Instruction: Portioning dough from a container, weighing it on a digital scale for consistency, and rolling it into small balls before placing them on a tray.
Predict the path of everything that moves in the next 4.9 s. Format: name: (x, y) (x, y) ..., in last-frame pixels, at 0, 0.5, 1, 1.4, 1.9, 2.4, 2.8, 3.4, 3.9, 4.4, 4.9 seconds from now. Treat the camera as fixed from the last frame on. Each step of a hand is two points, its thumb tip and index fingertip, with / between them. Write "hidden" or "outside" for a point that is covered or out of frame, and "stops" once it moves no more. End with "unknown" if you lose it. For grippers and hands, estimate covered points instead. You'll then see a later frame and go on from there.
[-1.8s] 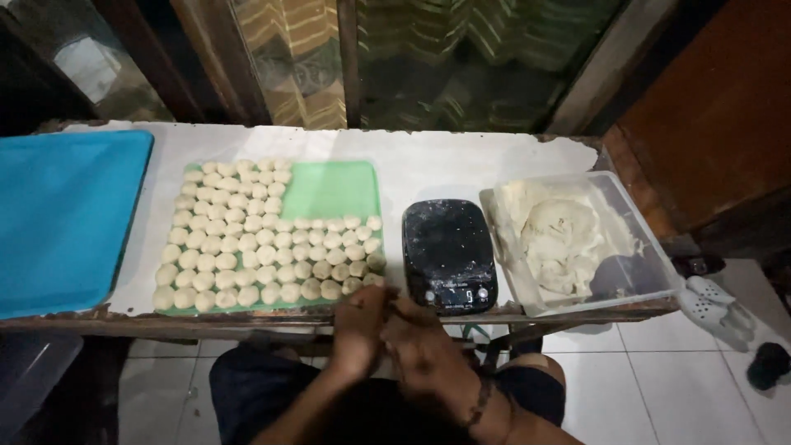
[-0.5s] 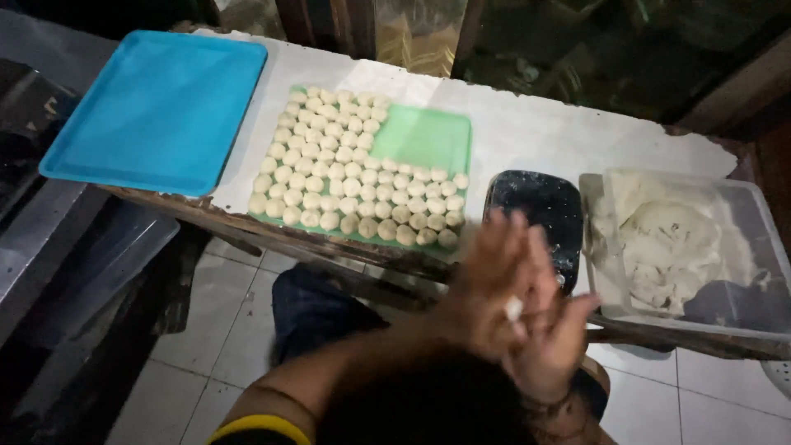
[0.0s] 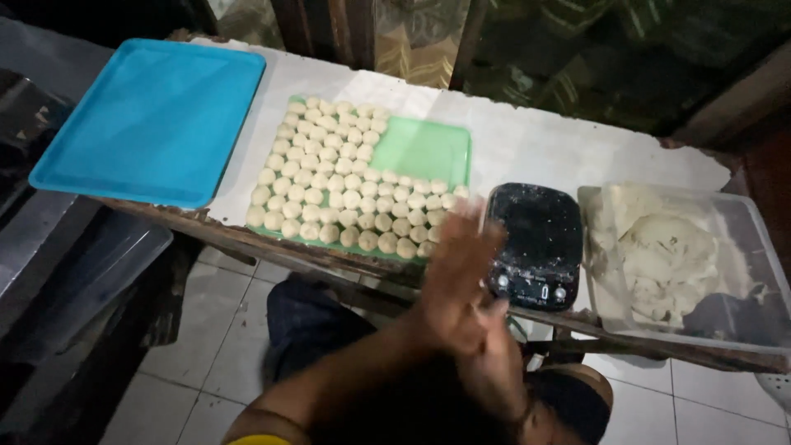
small dough ball: hidden hidden hidden (394, 267) (388, 160) (380, 159) stops
left hand: (533, 331)/(531, 275) (471, 344)/(485, 274) (458, 302)/(468, 254) (362, 251)/(345, 179) (378, 288)/(383, 225) (396, 304)/(405, 255) (473, 324)/(484, 293) (488, 337)/(495, 310) stops
right hand: (545, 289)/(495, 270) (504, 298)/(465, 305) (491, 281)/(453, 282) (394, 270)/(385, 254) (388, 157)/(393, 154) (405, 163)/(404, 142) (683, 231)/(689, 240) (705, 243)/(671, 235) (666, 233)/(695, 243) (733, 228)/(715, 244) (685, 248)/(682, 238)

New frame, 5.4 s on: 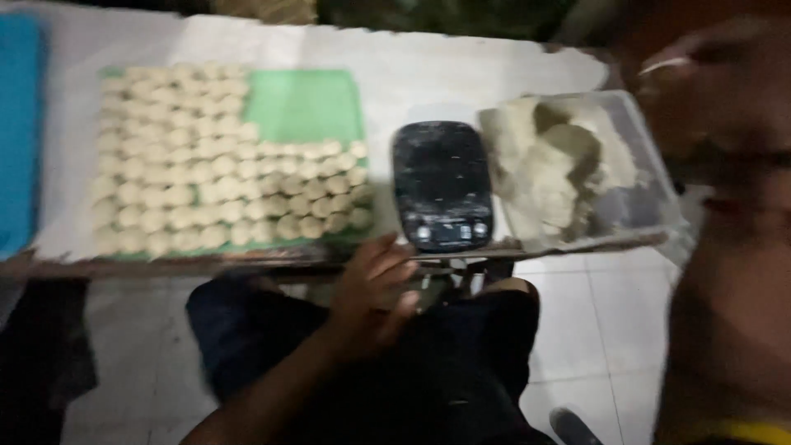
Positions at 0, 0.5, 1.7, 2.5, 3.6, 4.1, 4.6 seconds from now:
small dough ball: (661, 66) (347, 184) (429, 182) (429, 182) hidden hidden hidden
left hand: (414, 299)/(414, 270) (313, 253)/(306, 222) (373, 271)/(374, 237) (385, 272)/(386, 244) (335, 242)/(342, 237) (408, 334)/(406, 235) (383, 291)/(353, 225)
right hand: (646, 80)/(644, 81) (353, 184)/(338, 149) (467, 157)/(446, 150) (483, 171)/(481, 156) (377, 307)/(368, 259) (457, 270)/(399, 215) (412, 269)/(384, 253)

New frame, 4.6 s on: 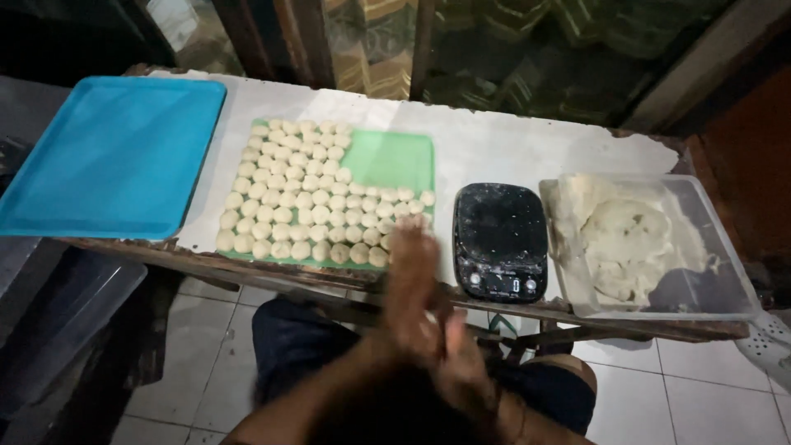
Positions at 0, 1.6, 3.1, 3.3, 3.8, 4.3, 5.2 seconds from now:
small dough ball: hidden (342, 290) (365, 175) stops
left hand: (437, 318)/(421, 254) (305, 287)/(272, 220) (397, 325)/(406, 278) (419, 329)/(428, 285) (411, 333)/(420, 288) (419, 333)/(428, 289) (419, 333)/(425, 291)
right hand: (464, 313)/(439, 296) (344, 296)/(332, 283) (642, 212)/(656, 213) (615, 237)/(627, 221) (684, 204)/(663, 198) (631, 230)/(642, 231) (643, 233)/(641, 232)

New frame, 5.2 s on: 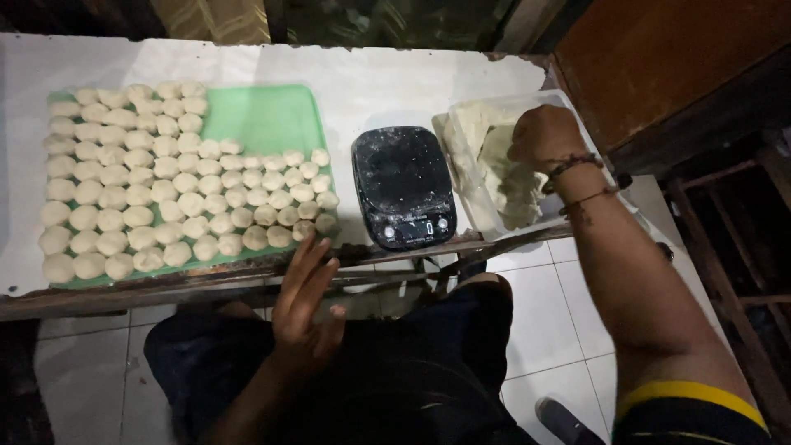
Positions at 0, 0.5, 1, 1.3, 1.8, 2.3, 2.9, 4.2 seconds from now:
small dough ball: hidden (531, 83) (398, 177) (398, 176) (399, 172) (395, 165) (379, 163) hidden
left hand: (338, 309)/(335, 263) (346, 297)/(341, 258) (337, 305)/(330, 261) (342, 304)/(337, 260) (347, 301)/(342, 257) (349, 298)/(341, 256) (352, 296)/(344, 258) (300, 228)/(327, 233)
right hand: (526, 152)/(524, 151) (522, 101)/(523, 85) (408, 173)/(405, 150) (404, 174)/(400, 170) (412, 162)/(409, 145) (413, 155)/(403, 152) (447, 123)/(439, 117) (320, 290)/(306, 276)

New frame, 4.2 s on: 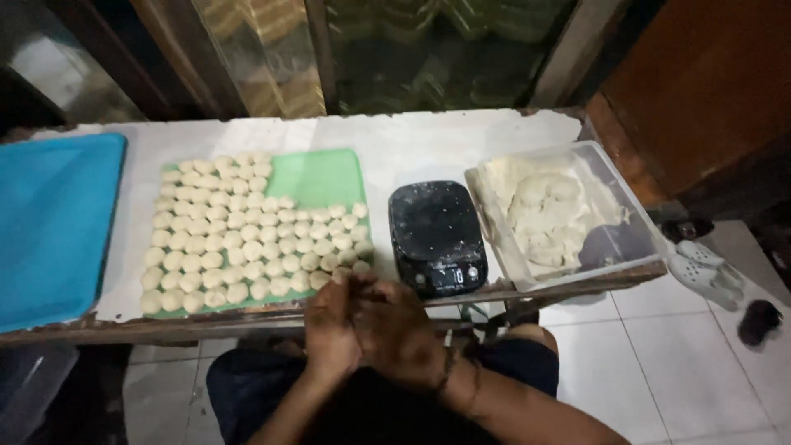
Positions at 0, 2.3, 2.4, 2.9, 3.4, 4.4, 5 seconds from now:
small dough ball: hidden hidden hidden hidden (316, 311) hidden (307, 200)
left hand: (340, 274)/(364, 279) (414, 308)/(397, 282) (390, 326)/(376, 274) (371, 352)/(363, 273) (283, 311)/(260, 244) (265, 344)/(277, 276) (359, 319)/(356, 287)
right hand: (353, 331)/(341, 318) (438, 266)/(399, 239) (406, 303)/(389, 284) (408, 259)/(378, 241) (330, 315)/(315, 309) (331, 223)/(325, 206) (557, 179)/(573, 193)

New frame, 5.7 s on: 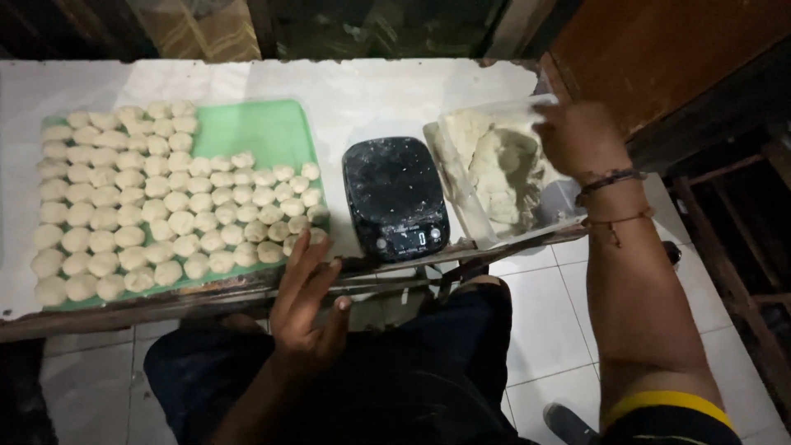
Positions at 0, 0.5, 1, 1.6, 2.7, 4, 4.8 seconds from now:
right hand: (538, 132)/(526, 125) (506, 152)/(515, 152) (530, 134)/(529, 120) (519, 147)/(520, 143) (407, 173)/(393, 153) (512, 135)/(512, 130) (527, 159)/(521, 151)

